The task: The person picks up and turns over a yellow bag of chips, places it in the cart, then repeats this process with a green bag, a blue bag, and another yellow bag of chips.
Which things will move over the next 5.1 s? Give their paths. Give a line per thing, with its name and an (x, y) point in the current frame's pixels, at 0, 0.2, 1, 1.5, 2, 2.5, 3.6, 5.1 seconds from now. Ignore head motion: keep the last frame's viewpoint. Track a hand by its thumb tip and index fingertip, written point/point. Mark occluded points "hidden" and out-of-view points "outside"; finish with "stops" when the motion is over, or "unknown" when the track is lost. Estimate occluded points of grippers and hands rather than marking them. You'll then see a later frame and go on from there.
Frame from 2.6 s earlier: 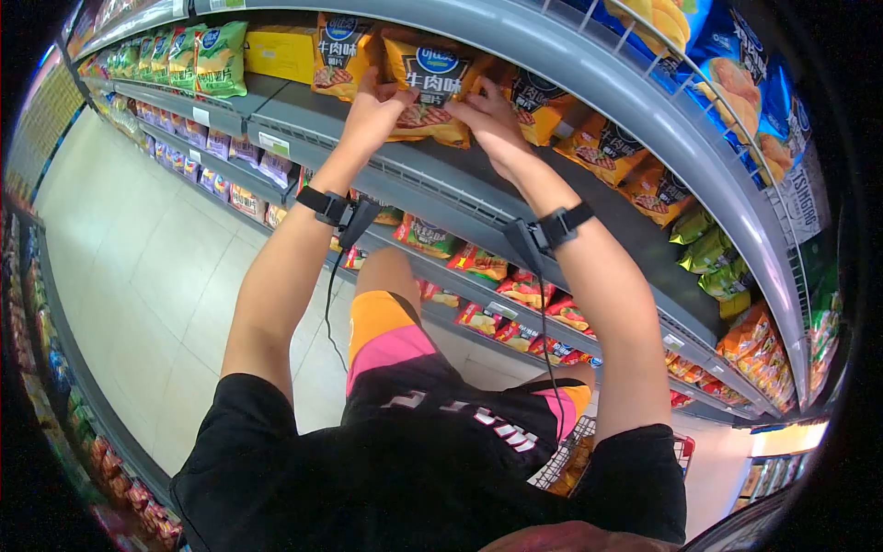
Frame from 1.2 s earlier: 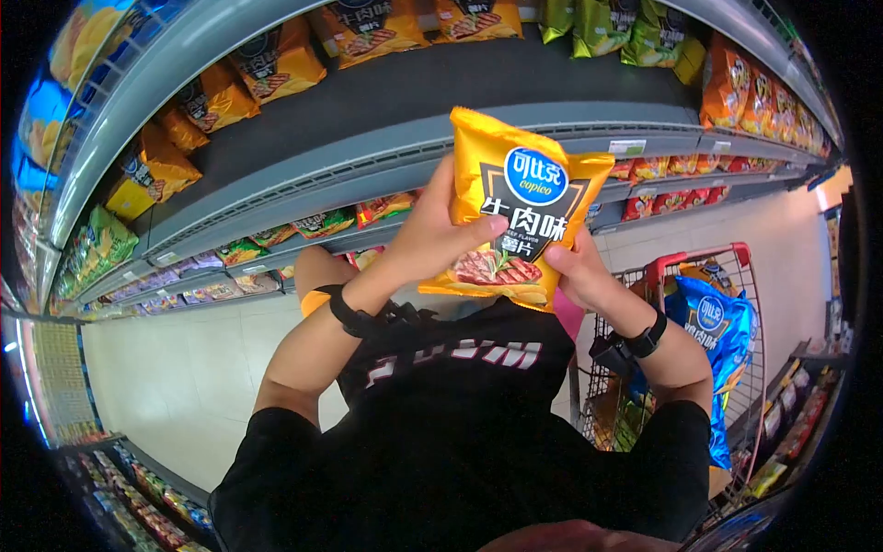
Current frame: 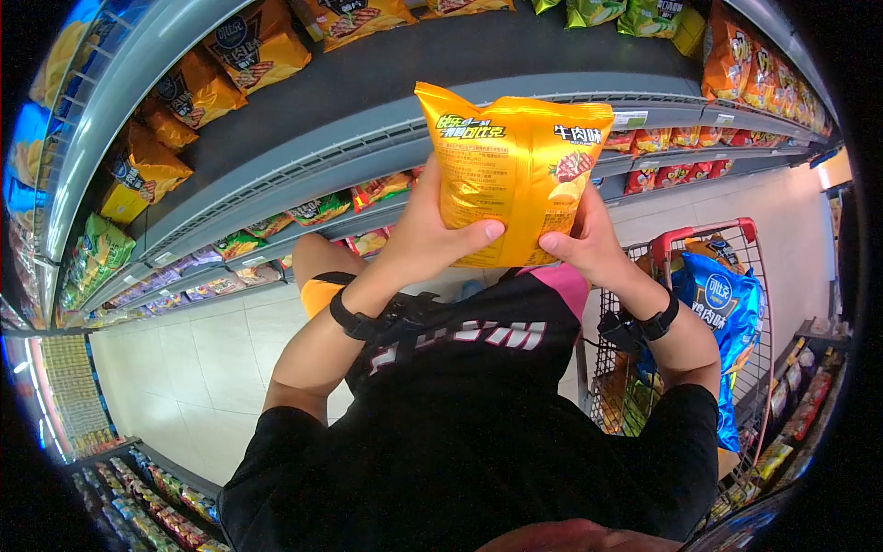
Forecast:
yellow beef-flavor chip bag: (510, 179) (518, 188) (517, 200) (516, 198) (499, 169) (613, 96) hidden hidden
yellow beef-flavor chip bag: (145, 166) (145, 166) (145, 166) (145, 166) (145, 166) (145, 166) (145, 166) (158, 185)
left hand: (503, 226)/(479, 150) (507, 232)/(485, 158) (489, 179)/(485, 161) (489, 181)/(485, 158) (502, 206)/(484, 157) (620, 163)/(595, 89) (478, 153)/(495, 124) (150, 244)/(122, 229)
right hand: (540, 237)/(542, 169) (539, 241)/(542, 176) (561, 179)/(527, 181) (558, 181)/(530, 176) (544, 210)/(543, 155) (678, 201)/(691, 126) (634, 292)/(627, 204) (164, 234)/(148, 166)

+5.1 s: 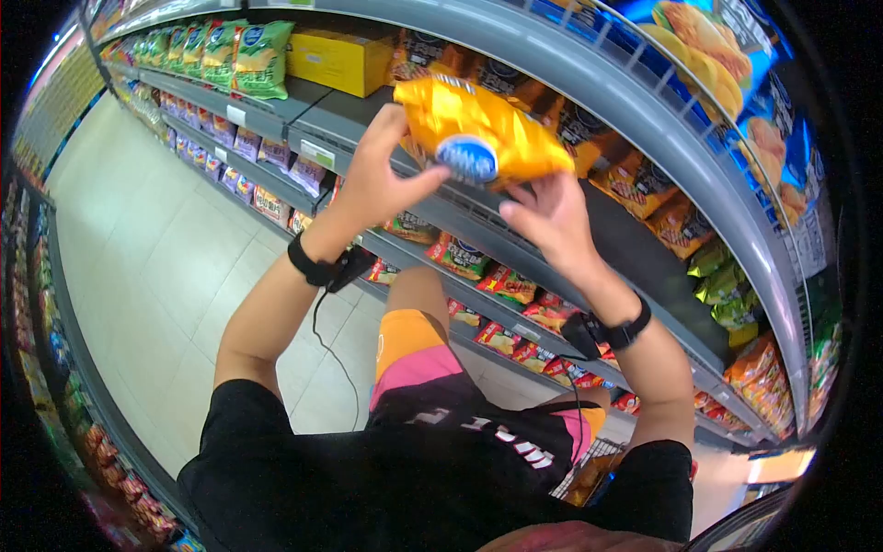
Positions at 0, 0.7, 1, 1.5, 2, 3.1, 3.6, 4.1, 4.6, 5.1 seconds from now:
yellow beef-flavor chip bag: (476, 134) (642, 377) (640, 382) (643, 379) (663, 372) (647, 371) (637, 377) (655, 374) (727, 508) (715, 535)
left hand: (445, 171)/(434, 120) (633, 404)/(654, 336) (656, 403)/(671, 346) (665, 372)/(666, 339) (643, 379)/(666, 353) (651, 395)/(656, 350) (659, 367)/(652, 347) (665, 365)/(664, 341) (699, 504)/(714, 492) (745, 486)/(766, 451)
right hand: (503, 204)/(529, 134) (643, 416)/(655, 374) (636, 405)/(637, 378) (666, 395)/(651, 370) (672, 383)/(665, 368) (647, 401)/(659, 374) (667, 384)/(648, 369) (681, 388)/(675, 366) (720, 522)/(744, 508) unknown

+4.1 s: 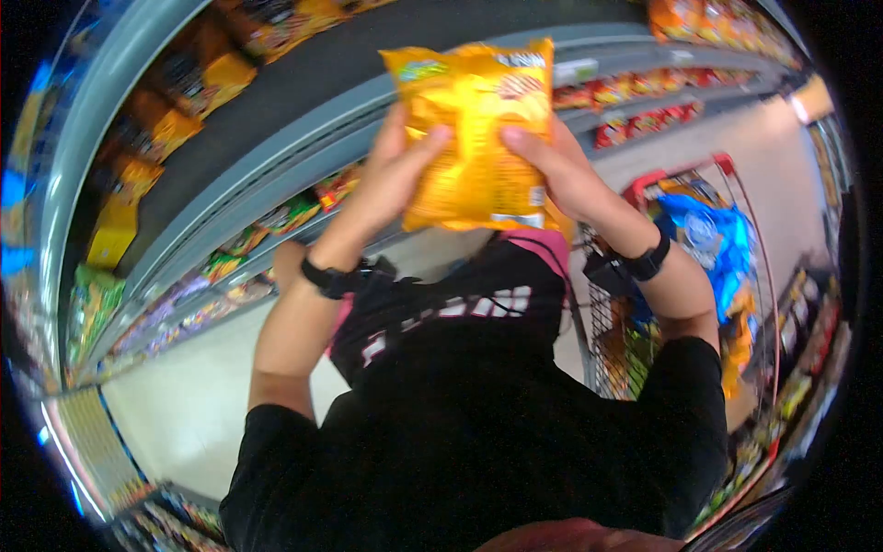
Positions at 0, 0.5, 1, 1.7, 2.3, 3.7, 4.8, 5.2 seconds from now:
yellow beef-flavor chip bag: (476, 138) (789, 238) (748, 335) stops
blue chicken-flavor chip bag: hidden hidden hidden hidden hidden hidden (145, 187) (409, 154)
left hand: (449, 126)/(441, 95) (748, 267)/(764, 225) (759, 426)/(820, 178) unknown
right hand: (508, 129)/(492, 102) (805, 289)/(836, 243) unknown

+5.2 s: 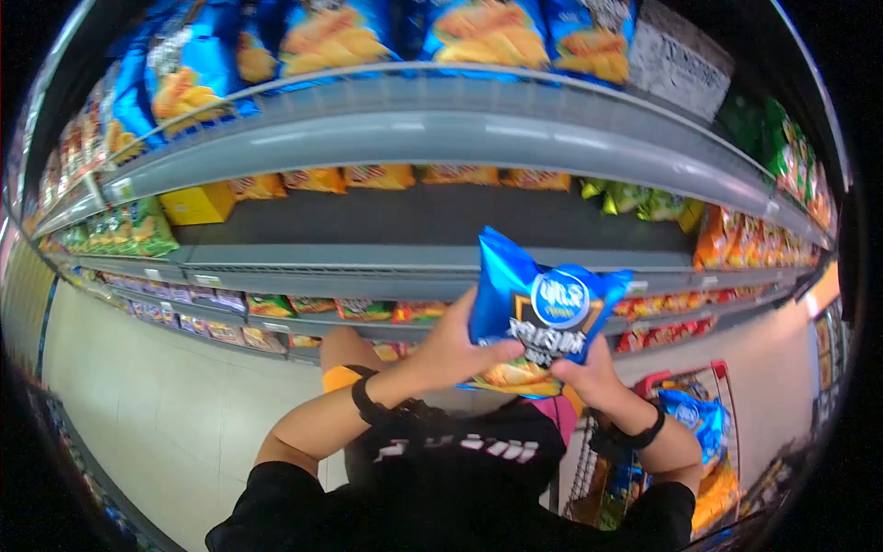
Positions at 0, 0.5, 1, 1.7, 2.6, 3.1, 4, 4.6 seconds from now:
blue chicken-flavor chip bag: (541, 317) (562, 318) (528, 292) (546, 323) (571, 307) (570, 308) (688, 337) (723, 432)
left hand: (521, 350)/(509, 290) (531, 326)/(519, 280) (528, 335)/(502, 284) (534, 343)/(517, 297) (532, 329)/(523, 299) (532, 334)/(528, 299) (654, 354)/(647, 334) (650, 471)/(663, 463)
right hand: (549, 367)/(556, 310) (568, 339)/(567, 313) (553, 375)/(573, 310) (561, 353)/(571, 305) (596, 307)/(574, 304) (597, 308)/(572, 302) (693, 348)/(724, 296) (729, 451)/(743, 426)

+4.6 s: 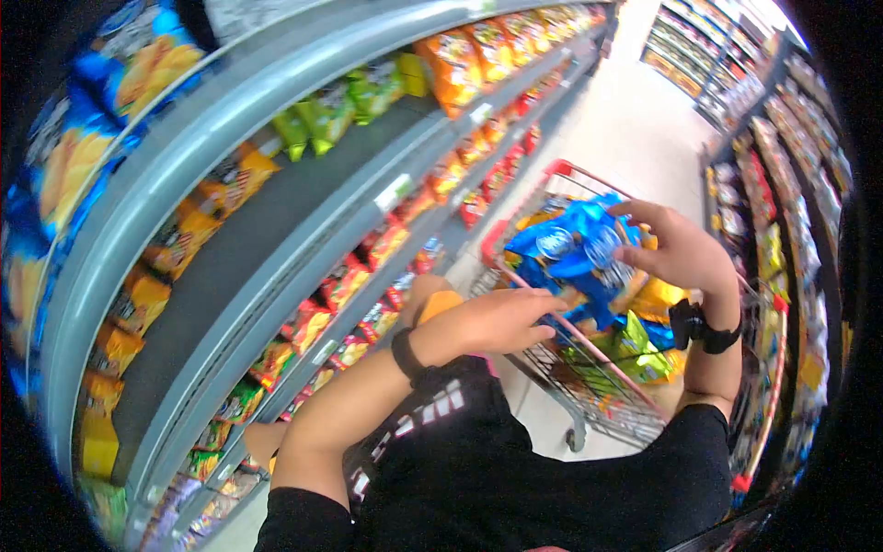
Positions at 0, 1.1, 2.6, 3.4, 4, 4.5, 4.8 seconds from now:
blue chicken-flavor chip bag: (590, 248) hidden hidden (553, 259) stops
blue chicken-flavor chip bag: hidden hidden (20, 331) (301, 339) (292, 338) (255, 332) (277, 321)

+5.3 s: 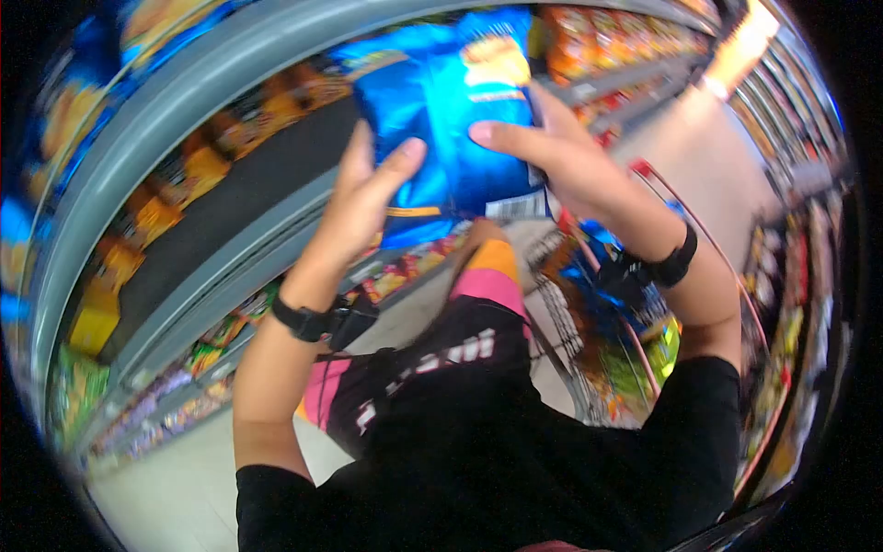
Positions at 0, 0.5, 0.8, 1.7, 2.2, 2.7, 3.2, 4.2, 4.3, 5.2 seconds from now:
blue chicken-flavor chip bag: (444, 124) (730, 197) (714, 330) hidden hidden hidden hidden (655, 301) stops
blue chicken-flavor chip bag: hidden hidden hidden hidden hidden hidden (236, 252) (365, 182) (359, 179) (321, 217)
left hand: (423, 140)/(411, 111) (700, 235)/(700, 204) (673, 277)/(682, 260) (90, 239)/(83, 190) unknown
right hand: (477, 133)/(474, 90) (741, 241)/(761, 194) (762, 302)/(776, 276) (180, 356)/(121, 279) unknown

